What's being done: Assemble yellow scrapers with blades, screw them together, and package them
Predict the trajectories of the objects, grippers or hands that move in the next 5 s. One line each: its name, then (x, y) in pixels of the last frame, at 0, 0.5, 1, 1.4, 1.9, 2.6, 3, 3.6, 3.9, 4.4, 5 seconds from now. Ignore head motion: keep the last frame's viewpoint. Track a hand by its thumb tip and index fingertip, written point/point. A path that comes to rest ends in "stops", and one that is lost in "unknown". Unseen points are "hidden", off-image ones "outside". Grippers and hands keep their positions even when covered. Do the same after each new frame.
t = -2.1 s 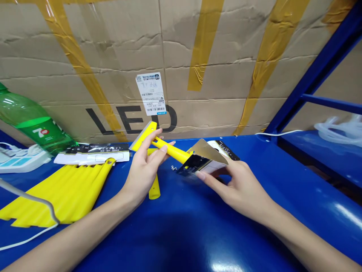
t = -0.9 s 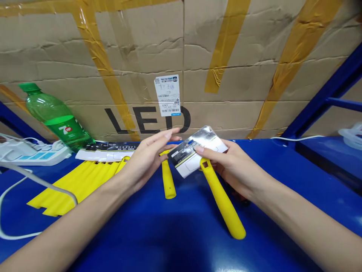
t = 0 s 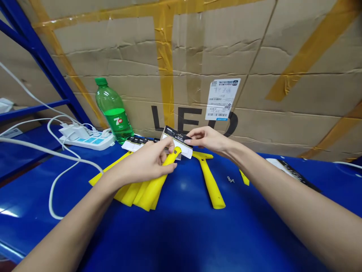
yellow scraper: (164, 170) (167, 183) (179, 190) stops
black and white packaging card: (177, 143) (172, 150) (176, 148) stops
yellow scraper: (210, 180) (210, 180) (210, 180) (205, 183) (223, 195) (219, 174) (219, 168) (216, 164) (216, 165) (217, 165) (216, 174)
metal scraper blade: hidden (270, 176) (270, 176) (270, 176) (272, 179) (268, 167) (268, 170) (260, 160) (256, 163) (253, 165) (246, 173)
left hand: (175, 164)/(174, 154) (176, 167)/(177, 165) (209, 170)/(209, 165) (220, 168)/(216, 161) (248, 189)/(249, 172) (241, 182)/(242, 174) (243, 179)/(236, 168) (235, 172)/(229, 163) (237, 174)/(232, 163) (239, 174)/(233, 164) (236, 182)/(231, 179)
right hand: (183, 143)/(185, 141) (184, 149)/(182, 143) (229, 161)/(231, 161) (289, 169)/(284, 166) (284, 181)/(281, 179) (284, 173)/(278, 164) (282, 178)/(292, 172) (271, 163)/(268, 154) (263, 162)/(267, 160) (258, 166)/(252, 157) (252, 168)/(250, 164)

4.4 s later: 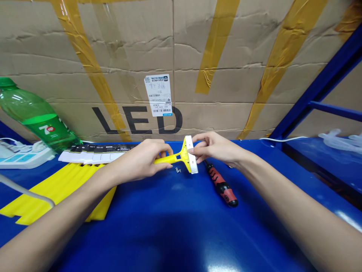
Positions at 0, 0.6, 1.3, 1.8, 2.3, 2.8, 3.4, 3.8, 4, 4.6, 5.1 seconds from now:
yellow scraper: (159, 161) (159, 169) (157, 169) (157, 169) (157, 170) (157, 169) (157, 167) (157, 167) (157, 166) (157, 166) (141, 165)
metal scraper blade: (191, 154) (187, 162) (182, 164) (183, 164) (183, 165) (184, 164) (185, 169) (188, 164) (188, 164) (188, 165) (166, 166)
small yellow clamp plate: hidden hidden (193, 160) (195, 161) (204, 167) (200, 155) (186, 159) (182, 162) (182, 163) (183, 163) (162, 166)
left hand: (172, 165)/(171, 157) (170, 173)/(169, 172) (164, 173)/(162, 172) (163, 174)/(160, 174) (164, 174)/(161, 174) (165, 174)/(161, 174) (166, 171)/(161, 173) (168, 173)/(162, 174) (167, 171)/(168, 169) (167, 169)/(182, 166) (142, 167)/(158, 165)
right hand: (184, 156)/(184, 148) (181, 158)/(184, 155) (190, 159)/(194, 154) (197, 164)/(195, 161) (203, 164)/(199, 161) (191, 152)/(198, 150) (182, 160)/(187, 150) (176, 163)/(178, 155) (177, 165)/(181, 157) (178, 162)/(183, 154) (183, 164)/(183, 164)

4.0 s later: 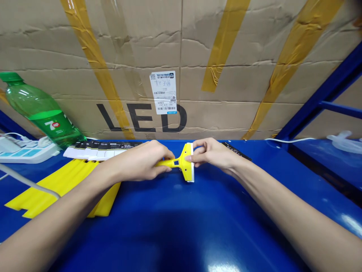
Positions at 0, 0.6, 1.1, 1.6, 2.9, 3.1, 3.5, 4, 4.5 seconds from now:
yellow scraper: (161, 164) (162, 164) (145, 163) (148, 168) (146, 164) (147, 166) (146, 160) (150, 158) (156, 162)
metal scraper blade: (192, 163) (193, 164) (170, 165) (171, 171) (172, 167) (173, 169) (172, 156) (182, 159) (187, 160)
small yellow clamp plate: (187, 162) (188, 162) (166, 164) (167, 170) (167, 167) (168, 168) (168, 161) (176, 158) (182, 159)
left hand: (172, 169)/(173, 168) (172, 167)/(187, 165) (146, 165)/(163, 163) (146, 172)/(165, 170) (147, 169)/(165, 165) (149, 169)/(166, 168) (147, 165)/(165, 163) (157, 161)/(172, 157) (164, 166)/(187, 169)
right hand: (182, 163)/(186, 155) (183, 160)/(188, 153) (188, 163)/(188, 163) (184, 166)/(182, 165) (186, 170)/(186, 168) (181, 166)/(184, 164) (174, 173)/(177, 181) (176, 155)/(186, 147) (181, 159)/(190, 147)

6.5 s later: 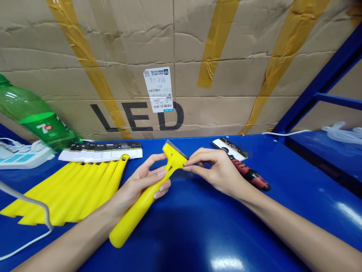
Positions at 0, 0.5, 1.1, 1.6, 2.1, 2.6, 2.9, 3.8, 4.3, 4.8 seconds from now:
metal scraper blade: (177, 150) (181, 155) (164, 146) (179, 150) (185, 156) (180, 155) (174, 152) (163, 151) stops
small yellow clamp plate: (175, 156) (177, 161) (162, 152) (176, 159) (182, 165) (177, 161) (172, 158) (162, 156) stops
red and black screwdriver: (245, 171) (245, 171) (245, 171) (245, 171) (245, 171) (247, 174) (249, 176) (218, 158) (217, 160) (214, 159)
small silver screw: (184, 167) (177, 162) (170, 156) (174, 160) (179, 164) (184, 168) (180, 162) (172, 160) stops
small silver screw: hidden hidden (186, 169) (178, 162) (176, 160) (174, 158) (169, 154) (159, 155) stops
left hand: (168, 170)/(169, 159) (167, 175)/(168, 163) (159, 163)/(156, 151) (174, 173)/(176, 162) (177, 178)/(177, 167) (172, 172)/(171, 161) (168, 168)/(164, 157) (160, 166)/(156, 155) stops
right hand: (184, 168)/(183, 169) (183, 173)/(186, 154) (187, 168)/(185, 173) (183, 159)/(180, 165) (180, 161)/(188, 155) (191, 152)/(195, 148) (224, 161)/(230, 158) (217, 159)/(211, 154) (214, 158)/(209, 157) (214, 163)/(212, 153)

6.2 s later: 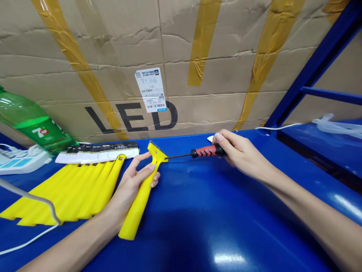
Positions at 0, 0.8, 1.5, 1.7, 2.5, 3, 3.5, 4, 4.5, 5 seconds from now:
yellow scraper: (142, 193) (141, 193) (138, 191) (139, 193) (138, 192) (137, 192) (136, 192) (134, 192) (136, 196) (137, 194)
metal scraper blade: (159, 148) (158, 149) (155, 147) (157, 148) (156, 148) (154, 149) (152, 148) (151, 145) (155, 149) (155, 150)
small yellow clamp plate: (157, 154) (157, 155) (153, 153) (155, 154) (154, 154) (153, 154) (151, 153) (149, 152) (153, 154) (153, 154)
red and black screwdriver: (208, 151) (206, 151) (202, 151) (204, 151) (204, 151) (200, 150) (199, 151) (200, 153) (204, 156) (200, 156)
small silver screw: (166, 158) (165, 158) (161, 156) (163, 158) (162, 157) (159, 158) (158, 156) (155, 155) (159, 158) (159, 159)
small silver screw: (156, 153) (156, 153) (152, 151) (154, 153) (153, 152) (151, 153) (149, 151) (148, 149) (153, 152) (152, 153)
right hand: (213, 137)/(215, 146) (212, 139)/(214, 143) (208, 144)/(208, 143) (211, 139)/(213, 143) (210, 139)/(209, 143) (206, 150)/(205, 144) (204, 149)/(204, 147) (202, 147)/(207, 151) (201, 147)/(208, 154) (201, 149)/(203, 152)

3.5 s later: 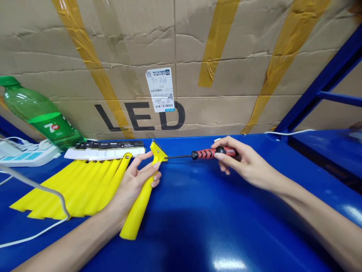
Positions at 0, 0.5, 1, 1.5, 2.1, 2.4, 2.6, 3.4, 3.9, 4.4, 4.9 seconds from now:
small silver screw: (166, 157) (164, 156) (167, 159) (166, 160) (167, 161) (170, 161) (169, 160) (172, 162) hidden hidden hidden
right hand: (214, 152)/(213, 150) (212, 151)/(216, 155) (211, 150)/(217, 157) (211, 152)/(212, 155) (207, 158)/(208, 158) (211, 155)/(211, 156) (215, 154)/(214, 150) (212, 157)/(213, 152) (222, 142)/(216, 146) (224, 142)/(217, 144) (217, 152)/(217, 145)

